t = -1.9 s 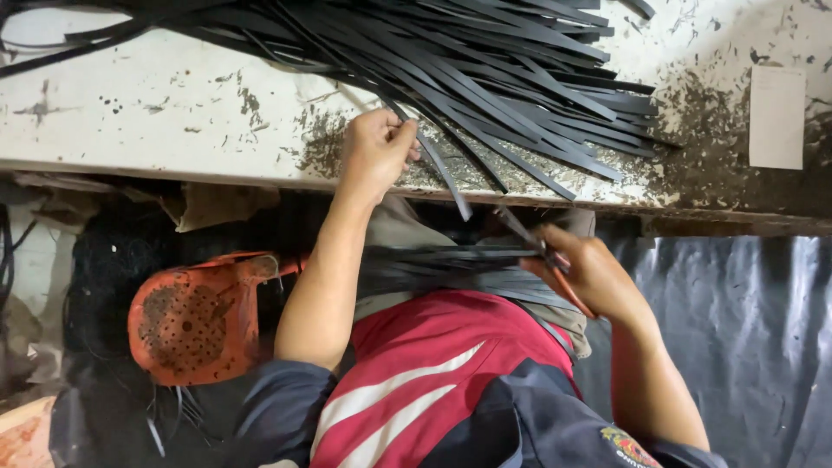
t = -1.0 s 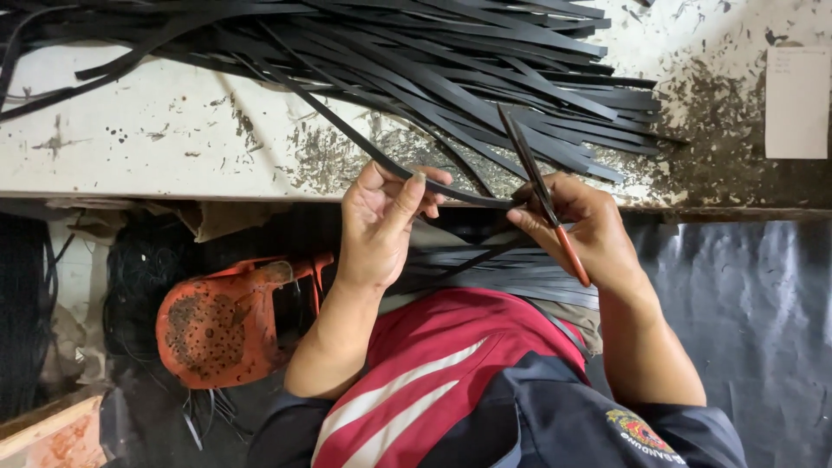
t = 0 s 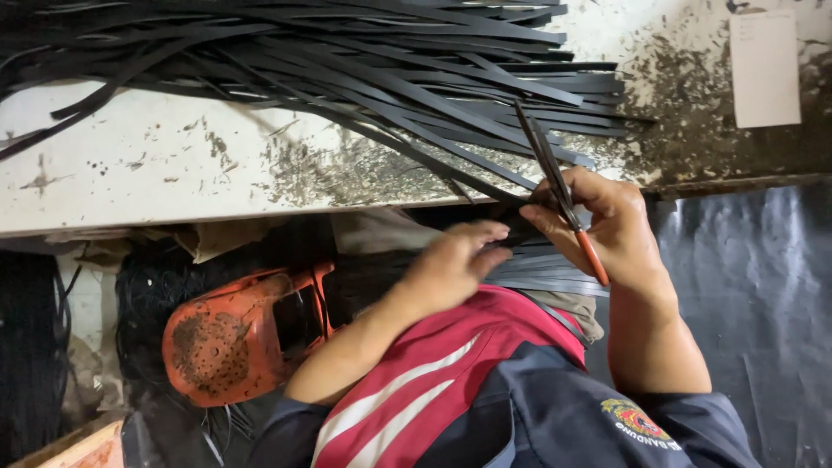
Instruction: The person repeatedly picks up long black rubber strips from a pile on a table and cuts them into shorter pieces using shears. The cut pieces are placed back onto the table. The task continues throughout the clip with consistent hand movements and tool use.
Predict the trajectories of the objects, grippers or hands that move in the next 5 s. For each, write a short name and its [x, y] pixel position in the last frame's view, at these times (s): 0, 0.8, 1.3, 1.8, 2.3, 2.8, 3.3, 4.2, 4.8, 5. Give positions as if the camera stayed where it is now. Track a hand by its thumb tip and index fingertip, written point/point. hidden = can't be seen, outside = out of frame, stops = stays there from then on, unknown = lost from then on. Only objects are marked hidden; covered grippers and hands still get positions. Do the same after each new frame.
orange-handled shears: [567, 211] [557, 184] [547, 187] [566, 195] [526, 184] [521, 203] [512, 206] [540, 203] [539, 194] [525, 201]
long black rubber strip: [462, 179] [484, 175] [475, 181] [510, 193] [450, 193] [399, 171] [434, 188] [428, 178] [447, 185] [449, 189]
left hand: [506, 253]/[508, 237] [541, 304]/[521, 282] [545, 332]/[563, 305] [612, 283]/[597, 260] [483, 207]/[480, 207] [394, 170]/[400, 163] [456, 192]/[455, 184] [416, 170]/[421, 172] [441, 177]/[444, 173] [438, 176]/[442, 176]
right hand: [524, 212]/[535, 198] [553, 198]/[584, 192] [539, 199]/[562, 202] [548, 217]/[568, 207] [499, 212]/[515, 189] [503, 221]/[515, 207] [493, 225]/[488, 210] [517, 222]/[514, 208] [488, 201]/[501, 174] [481, 208]/[489, 200]

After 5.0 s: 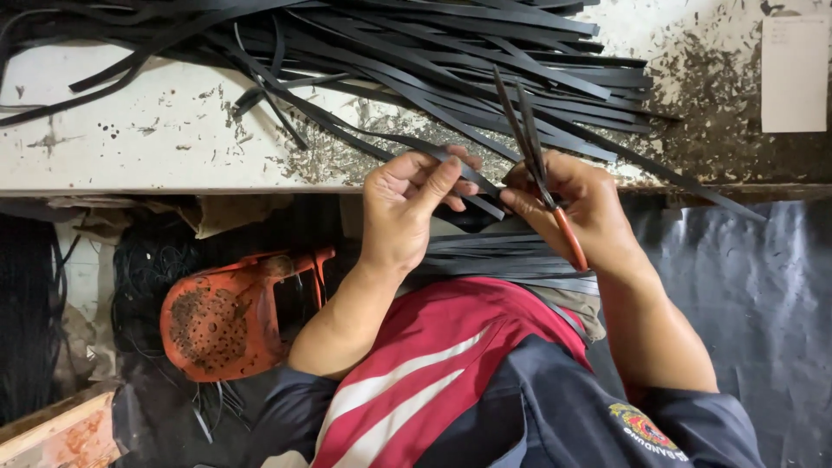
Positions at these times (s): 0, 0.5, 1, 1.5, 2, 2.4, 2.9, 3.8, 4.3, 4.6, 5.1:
orange-handled shears: [545, 192] [553, 180] [554, 169] [575, 195] [565, 208] [563, 210] [560, 210] [565, 210] [560, 224] [560, 215] [548, 220]
long black rubber strip: [468, 174] [451, 166] [445, 171] [444, 170] [444, 173] [440, 174] [437, 174] [479, 181] [478, 167] [465, 175] [456, 174]
left hand: [460, 160]/[463, 160] [421, 148]/[432, 139] [426, 154]/[425, 155] [454, 184]/[448, 169] [454, 189]/[453, 173] [455, 191]/[449, 176] [455, 191]/[449, 176] [477, 200]/[468, 182] [490, 188]/[483, 181] [477, 190]/[472, 184] [474, 190]/[469, 184]
right hand: [498, 196]/[508, 189] [516, 197]/[522, 193] [518, 193]/[521, 190] [543, 229]/[559, 178] [537, 239]/[551, 191] [535, 241]/[557, 200] [530, 247]/[549, 197] [522, 222]/[527, 211] [529, 223]/[530, 214] [526, 240]/[541, 195] [516, 250]/[531, 209]

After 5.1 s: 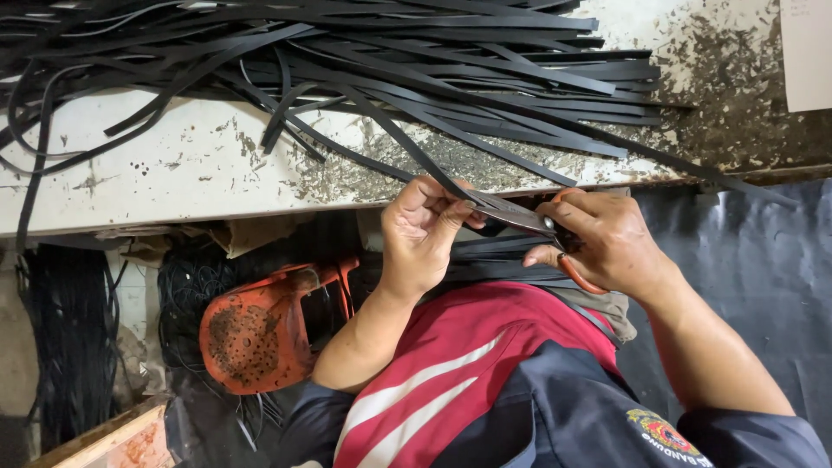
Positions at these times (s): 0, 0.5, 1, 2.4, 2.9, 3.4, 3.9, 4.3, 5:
orange-handled shears: [551, 226] [550, 227] [546, 226] [547, 260] [571, 282] [604, 291] [546, 225] [412, 154] [465, 104]
long black rubber strip: [452, 189] [448, 188] [450, 189] [435, 216] [399, 239] [439, 201] [438, 237] [434, 263] [409, 288]
left hand: [472, 202]/[466, 197] [470, 201]/[466, 197] [472, 205]/[466, 201] [429, 219]/[432, 206] [313, 235]/[316, 215] [271, 84]/[271, 63] [370, 158]/[368, 125] [387, 200]/[373, 146] [392, 232]/[405, 209]
right hand: [521, 258]/[533, 216] [520, 258]/[533, 220] [518, 262]/[526, 220] [513, 253]/[515, 244] [539, 268]/[544, 266] [577, 297]/[583, 285] [504, 232]/[520, 222] [386, 172]/[388, 158] [441, 120]/[459, 130]

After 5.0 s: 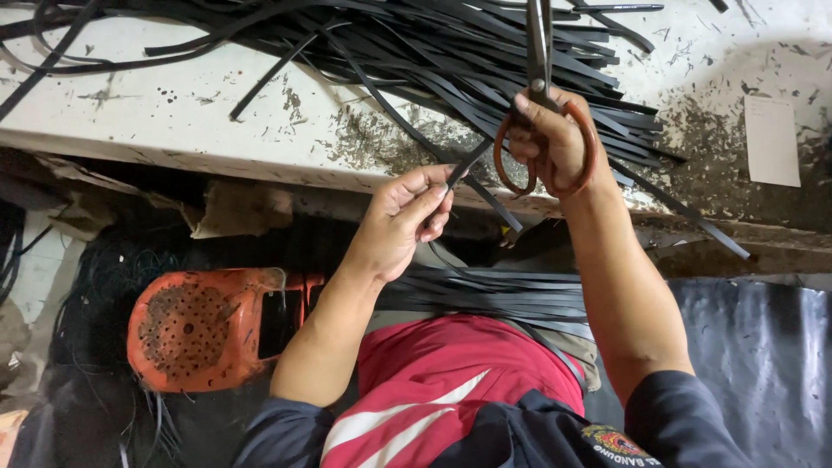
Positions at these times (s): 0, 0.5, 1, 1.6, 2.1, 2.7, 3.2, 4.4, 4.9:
orange-handled shears: [539, 91] [526, 106] [526, 120] [527, 131] [523, 141] [487, 249] [506, 282] [553, 293] [548, 273]
long black rubber strip: [442, 254] [448, 249] [468, 245] [474, 249] [473, 249] [448, 255] [480, 294] hidden hidden
left hand: [442, 193]/[459, 175] [446, 181]/[456, 170] [450, 177]/[463, 168] [460, 180]/[480, 170] [456, 183]/[476, 178] [367, 210]/[373, 201] [309, 242]/[270, 224] [456, 204]/[450, 188] [582, 313]/[640, 275]
right hand: [515, 101]/[527, 114] [517, 112]/[512, 126] [514, 125]/[516, 137] [505, 145]/[507, 153] [495, 156]/[492, 141] [468, 264]/[473, 261] [500, 301]/[506, 296] [547, 310]/[550, 295] [525, 281]/[529, 264]

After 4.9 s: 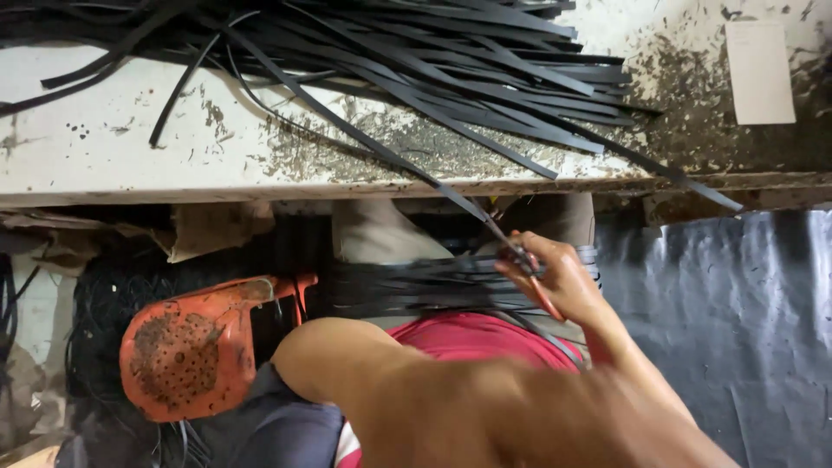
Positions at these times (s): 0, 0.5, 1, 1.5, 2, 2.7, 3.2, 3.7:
orange-handled shears: [523, 259] [506, 252] [475, 207] [406, 152] [412, 162] [515, 183] [574, 198] [580, 209]
long black rubber strip: [358, 135] [358, 135] [358, 135] [311, 111] [300, 105] [358, 121] [409, 144] [404, 159]
left hand: [485, 403]/[582, 304] [491, 335]/[587, 277] [442, 394]/[551, 356] [362, 429]/[499, 435] [366, 181]/[387, 181] [437, 167]/[438, 160] [476, 190]/[478, 177] [474, 216]/[433, 248]
right hand: [499, 271]/[501, 252] [478, 262]/[480, 247] [448, 213]/[459, 196] [404, 162]/[408, 144] [418, 186]/[411, 152] [480, 203]/[486, 198] [528, 211]/[538, 203] [534, 221]/[546, 209]

